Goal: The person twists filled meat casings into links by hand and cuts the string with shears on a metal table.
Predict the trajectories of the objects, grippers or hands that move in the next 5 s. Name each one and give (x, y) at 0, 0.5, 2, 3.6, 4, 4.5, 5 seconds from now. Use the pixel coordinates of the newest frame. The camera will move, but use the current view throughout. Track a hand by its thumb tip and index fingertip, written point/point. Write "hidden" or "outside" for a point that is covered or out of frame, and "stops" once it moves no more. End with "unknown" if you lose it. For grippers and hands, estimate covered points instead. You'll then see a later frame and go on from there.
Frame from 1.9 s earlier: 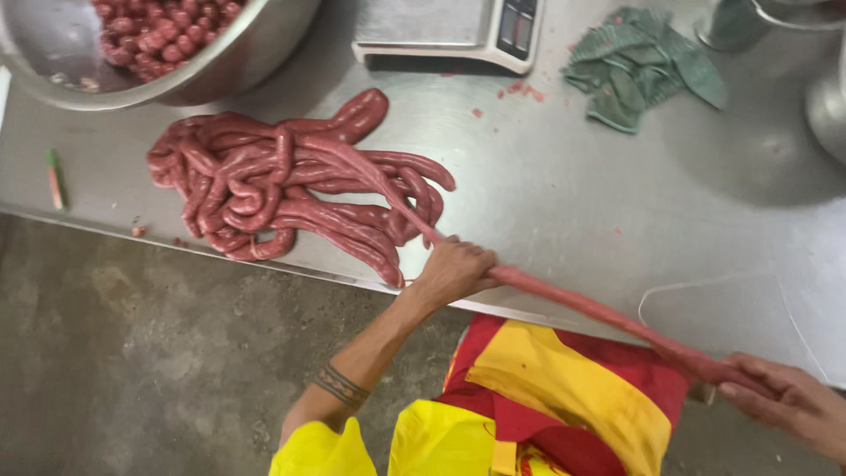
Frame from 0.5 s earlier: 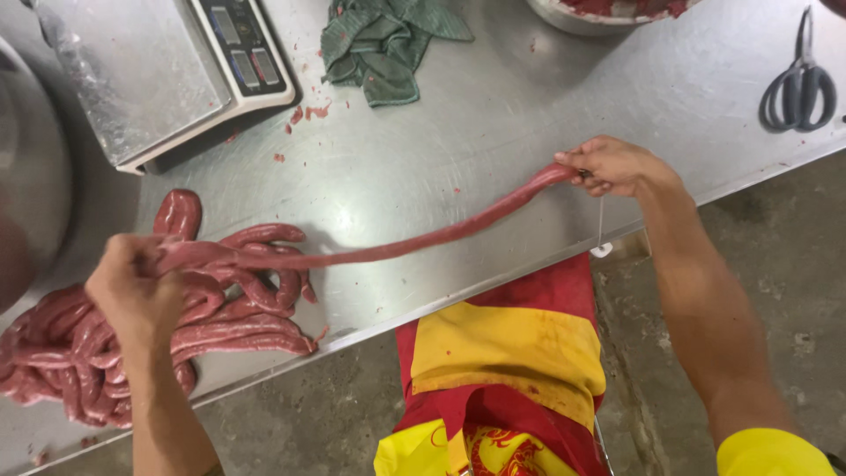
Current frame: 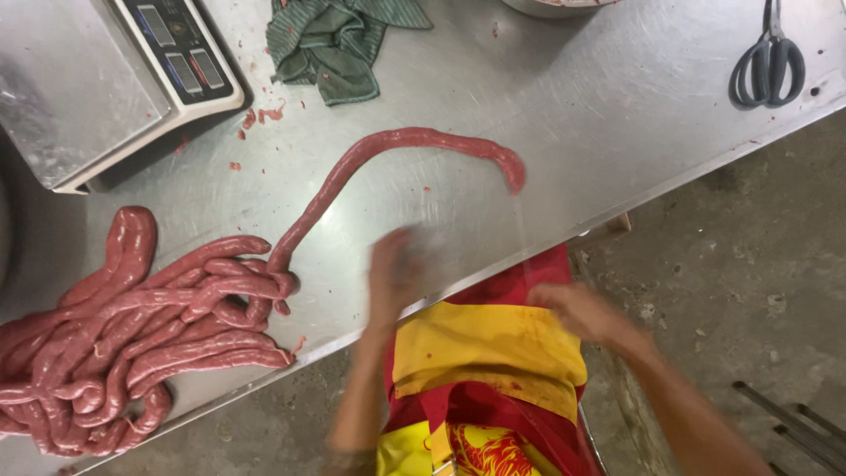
long filled sausage casing: (368, 145) (366, 142) (363, 145) (403, 208) (458, 181) (467, 176) (453, 180)
thin white string: (524, 238) (491, 235) (461, 236) hidden (602, 202) (606, 151) (607, 140)
left hand: (424, 259)/(410, 231) (480, 227)/(467, 216) (447, 252)/(455, 237) (343, 295)/(328, 293) (356, 274)/(334, 254) outside unknown
right hand: (546, 303)/(532, 298) (532, 255)/(521, 258) (486, 235)/(476, 200) (474, 230)/(486, 207) (587, 150)/(588, 117) (628, 160)/(625, 156) (627, 156)/(622, 153)

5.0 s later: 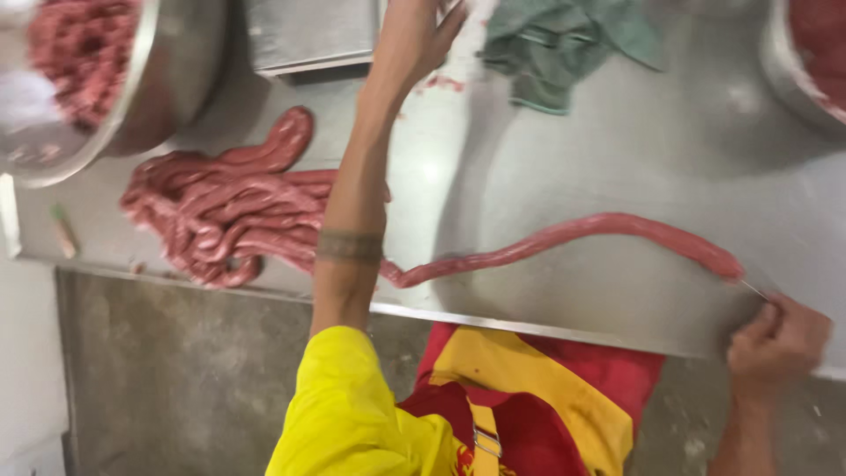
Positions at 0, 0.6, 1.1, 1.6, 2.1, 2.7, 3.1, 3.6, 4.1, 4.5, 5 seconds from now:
long filled sausage casing: (562, 233) (557, 237) (549, 234) (534, 237) (541, 241) (532, 228) (505, 228) (515, 225) (501, 231) (506, 231) (533, 227)
thin white string: (756, 291) (746, 289) (766, 298) (759, 330) (759, 330) (759, 330) (759, 330) (710, 342) (745, 281) (685, 338) (699, 394)
right hand: (767, 317)/(764, 310) (763, 302)/(763, 296) (795, 301)/(795, 295) (404, 274)/(418, 232) (646, 250)/(683, 209) (654, 235)/(663, 197) (691, 239)/(701, 209) outside/(782, 455) outside (611, 325)/(655, 287) outside

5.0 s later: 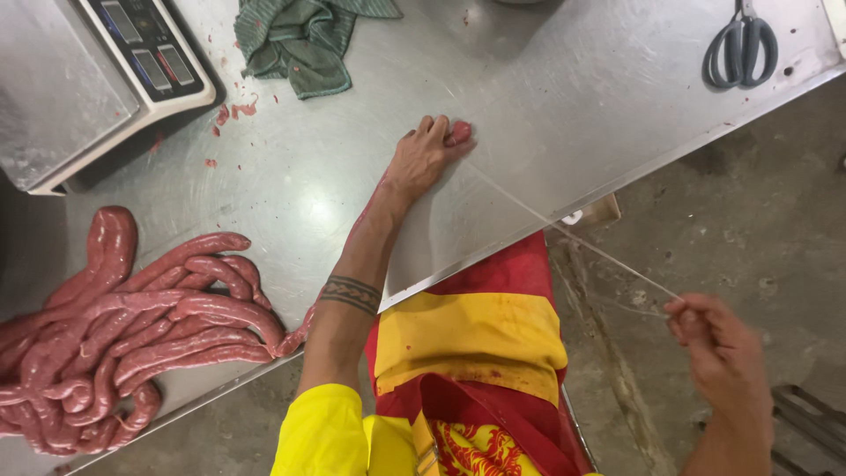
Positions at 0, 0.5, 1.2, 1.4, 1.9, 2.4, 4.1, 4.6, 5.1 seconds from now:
long filled sausage casing: (387, 192) (429, 153) (421, 159) (363, 231) (415, 170) (391, 182) (349, 273) (374, 227) (361, 238)
thin white string: (575, 238) (543, 256) (542, 164) (523, 212) (541, 306) (521, 169) (523, 281) (554, 211) (465, 289)
left hand: (446, 149)/(472, 138) (452, 154)/(458, 151) (429, 171)/(428, 124) (428, 164)/(419, 134) (420, 178)/(437, 165) (406, 187)/(391, 143) (387, 200)/(374, 182) (387, 236)/(381, 199) (380, 222)/(369, 210)
right hand: (683, 319)/(669, 311) (621, 339)/(613, 337) (582, 142)/(614, 100) (425, 197)/(428, 156) (667, 431)/(654, 415) (530, 150)/(560, 109) (646, 402)/(627, 376) (685, 221)/(702, 194) (559, 379)/(542, 338)

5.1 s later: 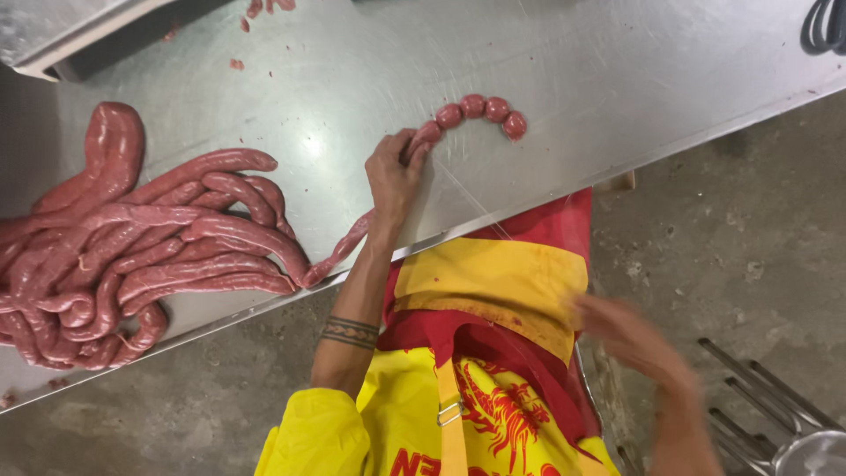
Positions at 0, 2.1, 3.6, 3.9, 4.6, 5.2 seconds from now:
long filled sausage casing: (403, 161) (408, 134) (388, 165) (408, 159) (411, 160) (442, 123)
thin white string: (502, 231) (601, 222) (583, 207) (575, 110) (605, 222) (571, 173)
left hand: (426, 146)/(416, 131) (477, 92)/(492, 80) (462, 130)/(469, 115) (468, 131)/(457, 122) (467, 138)/(469, 131) (452, 124)/(462, 99)
right hand: (587, 329)/(575, 289) (728, 337)/(717, 329) (778, 308)/(794, 290) (637, 80)/(671, 46) (698, 307)/(695, 305) (583, 57)/(601, 4)

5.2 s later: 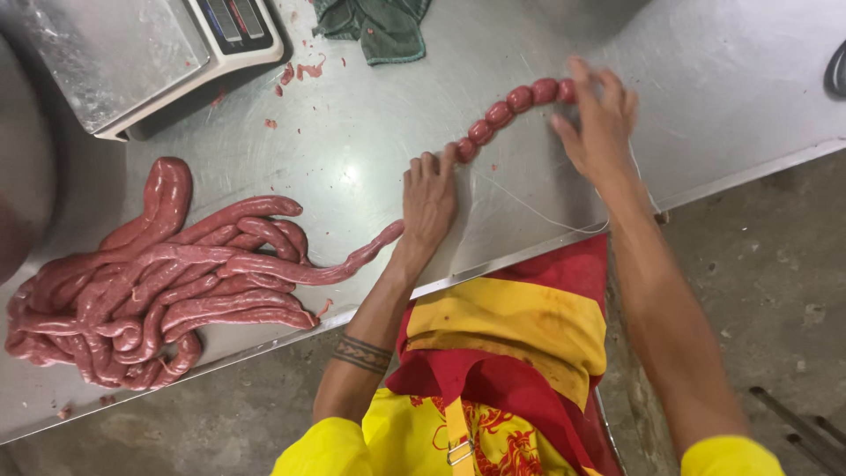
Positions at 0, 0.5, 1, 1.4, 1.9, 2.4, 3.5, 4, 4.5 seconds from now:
long filled sausage casing: (436, 178) (418, 197) (434, 192) (410, 206) (414, 201) (408, 211) (425, 213) (439, 103) (432, 109)
thin white string: (562, 225) (606, 345) (563, 147) (542, 261) (593, 220) (446, 245) (522, 210) stops
left hand: (445, 179)/(454, 157) (456, 181)/(472, 171) (434, 158)/(418, 130) (450, 177)/(441, 141) (464, 176)/(456, 146) (444, 168)/(439, 154) (281, 286)/(276, 268) (354, 251)/(328, 225) (346, 278)/(345, 258)
right hand: (568, 117)/(581, 71) (712, 405)/(705, 401) (618, 111)/(646, 73) (637, 348)/(628, 324) (767, 279)/(778, 263) (485, 310)/(469, 258) (545, 153)/(573, 105) (615, 81)/(633, 39) (328, 280)/(309, 243)

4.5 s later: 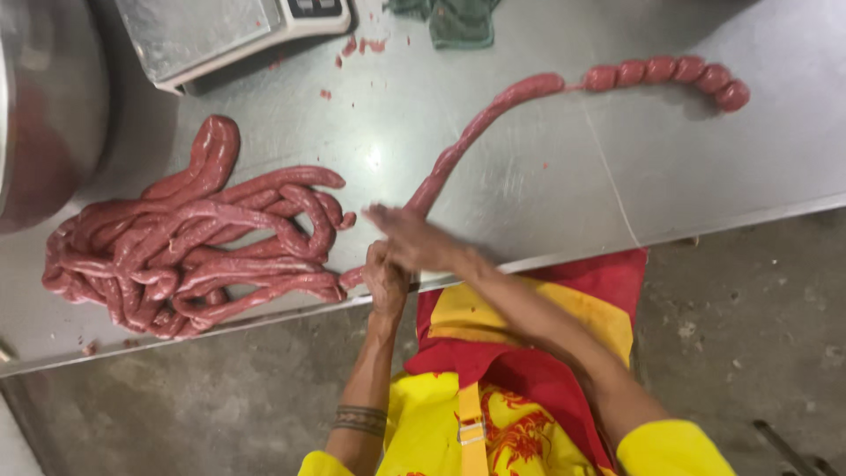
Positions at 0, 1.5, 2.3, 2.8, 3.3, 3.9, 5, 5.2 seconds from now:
long filled sausage casing: (502, 102) (513, 109) (524, 121) (508, 126) (511, 126) (494, 130) (486, 147) (477, 141)
thin white string: (612, 178) (612, 178) (708, 242) (683, 174) (637, 349) (640, 152) (617, 179) (588, 223)
left hand: (390, 257)/(391, 238) (370, 274)/(360, 260) (540, 134)/(576, 109) (541, 117)/(538, 81) (533, 128)/(553, 118) (516, 133)/(507, 75) (495, 152)/(481, 99) (485, 140)/(476, 118)
right hand: (374, 256)/(360, 217) (629, 162)/(645, 162) outside (534, 157)/(541, 132) (748, 474)/(728, 454) (715, 90)/(714, 94) (699, 135)/(709, 130) (494, 261)/(496, 208)

